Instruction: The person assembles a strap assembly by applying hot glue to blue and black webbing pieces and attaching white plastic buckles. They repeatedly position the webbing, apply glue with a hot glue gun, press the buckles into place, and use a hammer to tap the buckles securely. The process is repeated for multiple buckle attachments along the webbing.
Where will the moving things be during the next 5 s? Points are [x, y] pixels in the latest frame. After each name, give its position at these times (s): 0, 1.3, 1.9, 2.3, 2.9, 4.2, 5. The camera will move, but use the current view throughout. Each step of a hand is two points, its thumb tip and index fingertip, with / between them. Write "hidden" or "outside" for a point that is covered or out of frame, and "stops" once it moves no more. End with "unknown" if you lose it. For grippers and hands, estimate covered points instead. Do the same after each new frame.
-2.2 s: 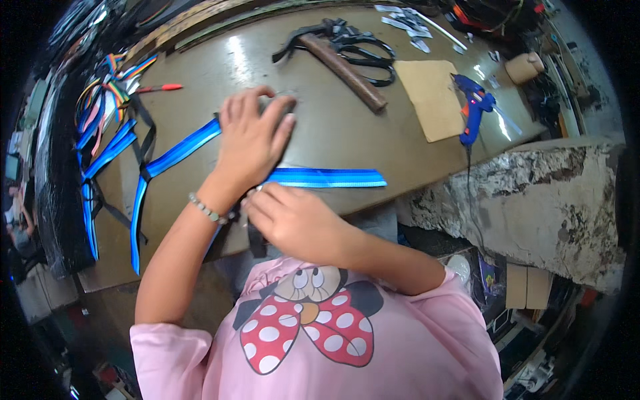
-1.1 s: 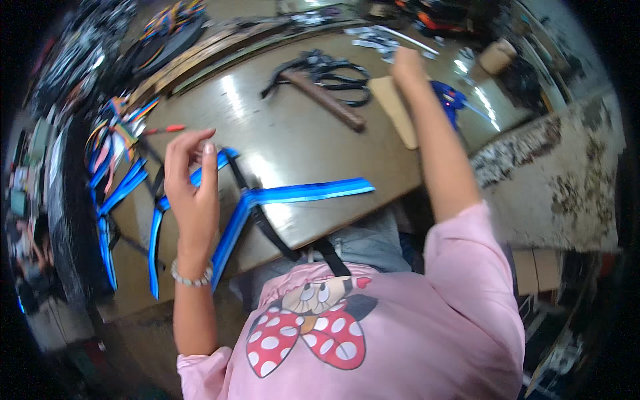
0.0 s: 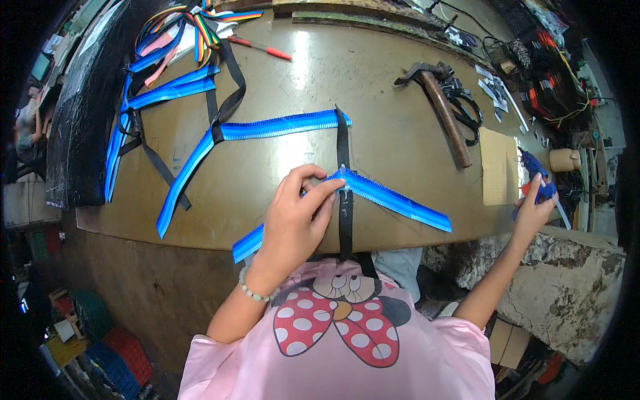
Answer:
blue hot glue gun: [538, 178] [402, 186] [407, 179] [406, 179] [397, 179] [388, 159] [377, 178]
left hand: [328, 201]/[335, 183] [343, 211]/[341, 176] stops
right hand: [536, 176]/[539, 182] [408, 214]/[419, 176] [408, 190]/[426, 170] [418, 184]/[418, 188] [416, 189]/[417, 195] [424, 183]/[443, 166] [407, 198]/[427, 172]

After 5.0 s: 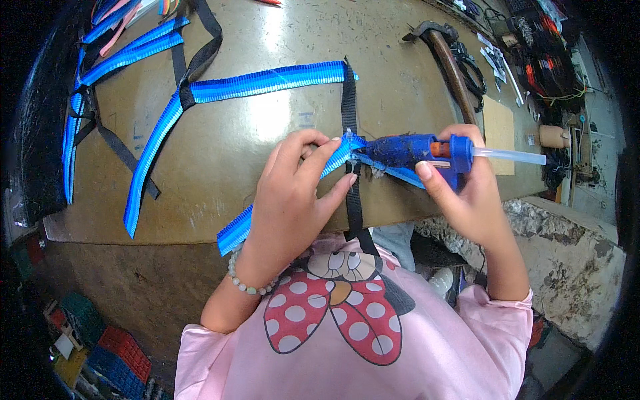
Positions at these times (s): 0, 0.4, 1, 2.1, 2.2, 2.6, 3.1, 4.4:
blue webbing strap with black ribbon: [349, 145] [349, 148] [338, 147] [362, 151] stops
blue hot glue gun: [420, 153] [422, 137] [524, 165] [524, 180] stops
small black and white label: hidden hidden hidden [394, 158] [398, 166] [382, 244] [384, 182] [423, 191]
small black and white label: hidden hidden hidden hidden hidden hidden [323, 183] [360, 210]
left hand: [342, 181]/[336, 146] [341, 181]/[336, 145] [332, 183]/[328, 149] [398, 177]/[387, 154] [386, 180]/[373, 170] [380, 271]/[376, 248] [360, 174]/[349, 166] [392, 198]/[395, 185]
right hand: [417, 169]/[438, 139] [414, 153]/[436, 122] [527, 163]/[526, 167] [410, 175]/[402, 153] [416, 176]/[409, 156] [431, 150]/[425, 132] [441, 179]/[442, 157] [423, 205]/[459, 192]

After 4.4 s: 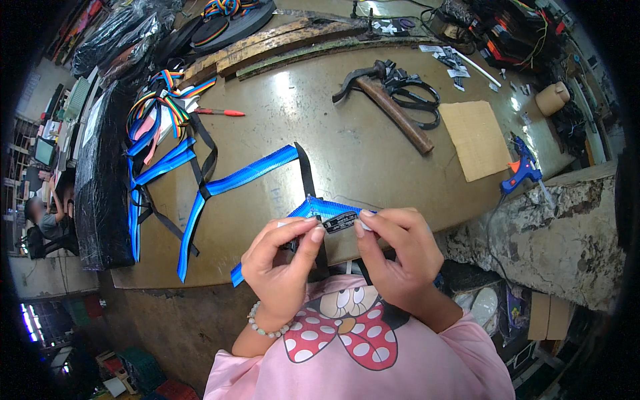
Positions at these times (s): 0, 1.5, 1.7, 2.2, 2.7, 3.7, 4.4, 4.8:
small black and white label: [341, 222] [338, 237] [328, 239] [318, 213] [317, 211] [318, 204] [327, 209] [327, 208]
small black and white label: [290, 244] [301, 251] [298, 251] [291, 228] [286, 215] [287, 224] hidden hidden
left hand: [319, 233]/[313, 223] [328, 244]/[323, 236] [325, 245]/[320, 237] [312, 216]/[303, 221] [307, 208]/[292, 206] [307, 216]/[299, 211] [316, 214]/[310, 205] [315, 215]/[314, 193]
right hand: [358, 233]/[362, 215] [343, 244]/[337, 225] [340, 244]/[332, 231] [325, 215]/[335, 212] [323, 213]/[338, 213] [323, 211]/[334, 210] [311, 177]/[309, 174] [353, 232]/[334, 214]

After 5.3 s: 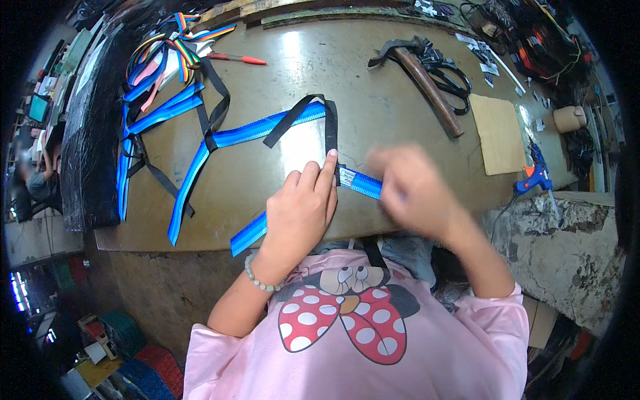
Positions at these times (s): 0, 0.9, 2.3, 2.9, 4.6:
blue webbing strap with black ribbon: [338, 175] [314, 182] [329, 173] [357, 153] [336, 175]
hammer with wooden handle: [425, 85] [357, 183] [432, 150] stops
small black and white label: hidden [280, 187] hidden hidden [306, 183]
left hand: [329, 185]/[333, 155] [283, 193]/[284, 171] [326, 191]/[316, 164] [348, 168]/[340, 152] [313, 186]/[312, 156]
right hand: [386, 182]/[378, 151] [376, 218]/[398, 205] [346, 176]/[340, 158] [361, 138]/[368, 133] [347, 159]/[344, 154]

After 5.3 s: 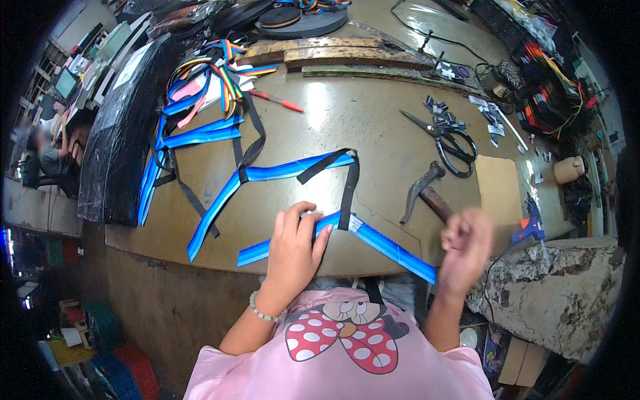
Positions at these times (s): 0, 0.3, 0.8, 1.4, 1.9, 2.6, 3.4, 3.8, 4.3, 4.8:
blue webbing strap with black ribbon: [344, 221] [370, 186] [338, 41] stops
blue webbing strap with black ribbon: [243, 174] [243, 174] [243, 174] [308, 202] [341, 203] [340, 211] [351, 203] [356, 205] [366, 208] [368, 212]
small black and white label: [355, 224] [385, 192] [346, 42] stops
small black and white label: hidden hidden hidden hidden hidden hidden [330, 206] [337, 204] [343, 219] [334, 218]
left hand: [326, 231]/[320, 215] [345, 180]/[341, 171] [212, 137]/[203, 132] [289, 204]/[287, 194] [334, 203]/[328, 197] [339, 207]/[340, 200] [340, 211]/[340, 196] [348, 209]/[341, 197] [360, 213]/[356, 204] [353, 216]/[349, 212]
right hand: [479, 220]/[466, 219] [489, 232]/[477, 245] [479, 227]/[475, 232] [392, 218]/[395, 196] [371, 231]/[355, 186] [353, 225]/[343, 207] [367, 223]/[357, 209] [377, 214]/[370, 197] [363, 217]/[371, 216] [365, 211]/[367, 205]

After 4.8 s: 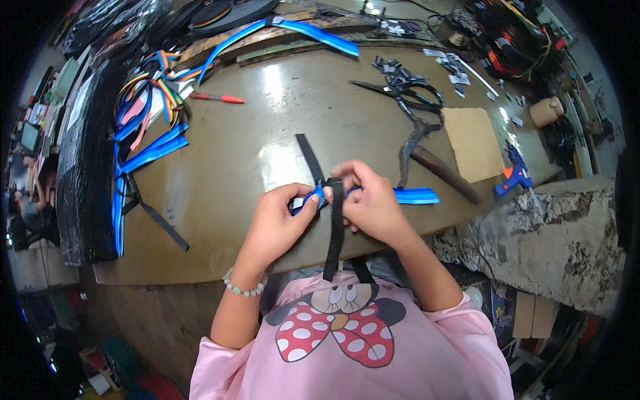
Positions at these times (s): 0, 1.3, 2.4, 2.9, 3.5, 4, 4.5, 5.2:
blue hot glue gun: [516, 172] [463, 142] [332, 161] [325, 171] [329, 159] [516, 164] stops
small black and white label: [297, 205] [319, 220] [320, 222] [322, 220] [320, 216] [304, 207] [320, 232] [334, 229]
left hand: [316, 199]/[312, 196] [329, 226]/[333, 201] [330, 210]/[322, 210] [330, 208]/[324, 207] [330, 206]/[321, 203] [298, 198]/[311, 171] [288, 211]/[302, 190] [323, 234]/[320, 223]
right hand: [328, 191]/[330, 184] [468, 155]/[484, 134] [368, 181]/[358, 139] [375, 188]/[359, 150] [380, 167]/[360, 139] [508, 174]/[513, 188] [331, 225]/[318, 214] [344, 237]/[338, 223]

